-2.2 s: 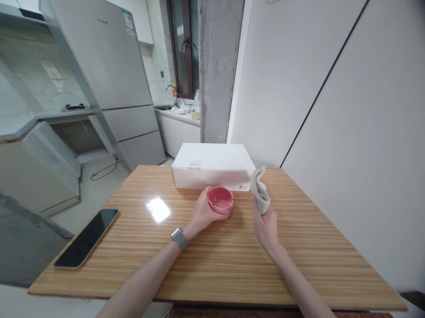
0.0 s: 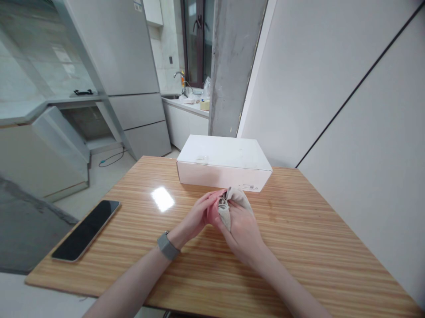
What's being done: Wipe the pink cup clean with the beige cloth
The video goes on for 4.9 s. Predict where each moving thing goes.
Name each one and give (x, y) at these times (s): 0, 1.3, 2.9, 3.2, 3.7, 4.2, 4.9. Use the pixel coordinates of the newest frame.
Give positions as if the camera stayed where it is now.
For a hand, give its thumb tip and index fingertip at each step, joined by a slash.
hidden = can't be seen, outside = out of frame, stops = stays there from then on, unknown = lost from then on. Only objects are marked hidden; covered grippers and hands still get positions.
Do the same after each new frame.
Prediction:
pink faceted cup: (216, 208) (221, 212) hidden (217, 208) (228, 196) (223, 199) (224, 198)
beige cloth: (232, 205) (233, 202) (228, 204) (228, 206) (239, 197) (234, 200) (236, 202)
left hand: (218, 196)/(225, 192) (213, 194)/(233, 202) unknown
right hand: (217, 218)/(213, 203) (225, 207)/(219, 213) (217, 215)/(213, 211) (215, 221)/(212, 207) (222, 203)/(224, 197) (218, 206)/(219, 204) (221, 211)/(220, 203)

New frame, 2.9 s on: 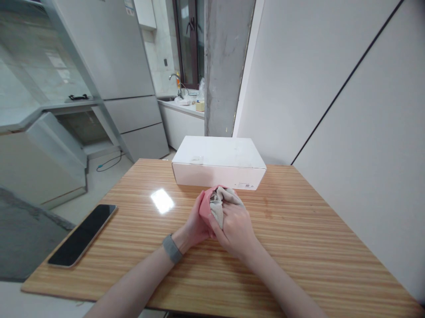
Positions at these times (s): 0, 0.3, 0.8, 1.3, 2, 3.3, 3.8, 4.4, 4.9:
pink faceted cup: hidden (212, 207) (223, 195) (218, 198) (218, 197) (222, 196) (213, 204) (223, 198) (217, 206)
beige cloth: (223, 203) (223, 205) (234, 195) (229, 198) (230, 200) (233, 200) (220, 209) (234, 200) (227, 205)
right hand: (211, 214)/(207, 210) (209, 220)/(206, 207) (216, 202)/(218, 196) (212, 205)/(214, 203) (214, 210)/(214, 202) (216, 208)/(217, 200) (205, 221)/(205, 212) (219, 205)/(218, 202) (216, 213)/(214, 213)

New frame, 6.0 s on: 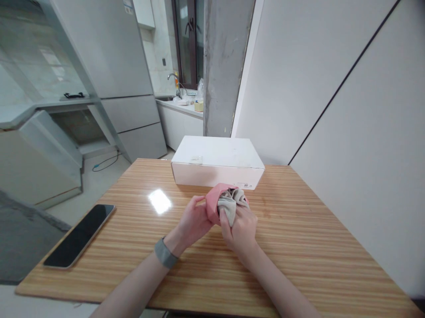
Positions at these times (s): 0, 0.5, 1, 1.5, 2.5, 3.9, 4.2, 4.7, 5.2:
pink faceted cup: (218, 203) (216, 203) (222, 202) (216, 208) (222, 201) (223, 205) (219, 201) (219, 203) (225, 208)
beige cloth: (231, 202) (228, 202) (235, 197) (228, 203) (265, 192) (241, 187) stops
left hand: (209, 196)/(227, 199) (209, 192)/(224, 196) (216, 201)/(229, 204) (209, 193)/(224, 197) (205, 191)/(220, 194) (208, 193)/(222, 195) (210, 195)/(211, 190) (208, 196)/(213, 191) (212, 197)/(220, 194)
right hand: (222, 210)/(217, 209) (217, 211)/(215, 213) (228, 202)/(223, 199) (221, 210)/(218, 215) (285, 188)/(270, 184) (244, 190)/(239, 183) (240, 193)/(236, 187) (244, 190)/(234, 186) (244, 186)/(236, 187)

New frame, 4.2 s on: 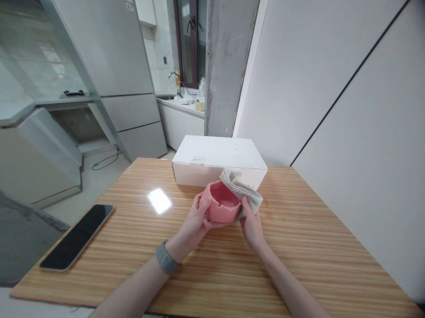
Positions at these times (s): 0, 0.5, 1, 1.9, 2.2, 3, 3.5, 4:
pink faceted cup: (221, 203) (221, 205) (227, 211) (231, 213) (230, 212) (233, 208) (227, 213) (230, 205)
left hand: (212, 196)/(212, 191) (210, 198)/(215, 193) (214, 199)/(222, 196) (218, 204)/(224, 196) (218, 205)/(224, 198) (220, 205)/(217, 195) (224, 224)/(224, 195) (219, 201)/(218, 190)
right hand: (242, 195)/(238, 188) (247, 191)/(237, 187) (247, 188)/(238, 188) (248, 191)/(243, 189) (247, 190)/(242, 188) (252, 191)/(247, 189) (246, 193)/(240, 189) unknown

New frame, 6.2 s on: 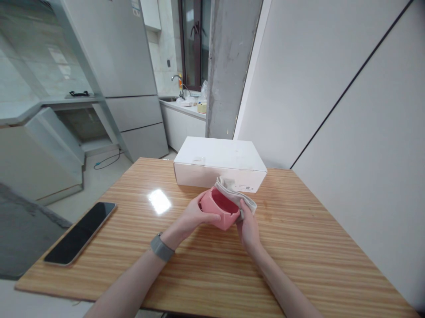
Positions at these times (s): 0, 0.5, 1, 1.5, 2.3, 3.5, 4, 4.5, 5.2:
pink faceted cup: (220, 208) (227, 208) (224, 218) (224, 222) (222, 208) (220, 205) (225, 208) (221, 204) (216, 202)
left hand: (223, 219)/(219, 191) (218, 203)/(219, 196) (217, 228)/(224, 201) (218, 234)/(227, 201) (224, 211)/(220, 189) (226, 220)/(211, 189) (223, 216)/(218, 191) (227, 217)/(210, 189) (213, 203)/(212, 187)
right hand: (240, 198)/(234, 193) (245, 193)/(240, 191) (242, 200)/(233, 194) (240, 198)/(231, 204) (239, 198)/(233, 194) (237, 201)/(234, 192) (245, 194)/(238, 192) (239, 197)/(232, 192) (252, 192)/(245, 185)

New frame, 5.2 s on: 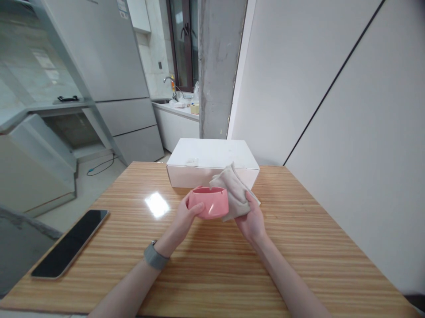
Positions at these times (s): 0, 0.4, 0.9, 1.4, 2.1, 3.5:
beige cloth: (234, 190) (230, 187) (230, 196) (231, 196) (226, 201) (226, 197)
left hand: (205, 203)/(205, 188) (204, 199)/(215, 197) (207, 199)/(202, 191) (199, 196)/(205, 189) (212, 206)/(200, 187) (206, 201)/(201, 191)
right hand: (244, 190)/(238, 184) (239, 194)/(226, 190) (229, 203)/(225, 193) (235, 195)/(225, 189) (222, 212)/(224, 196) (224, 206)/(222, 191)

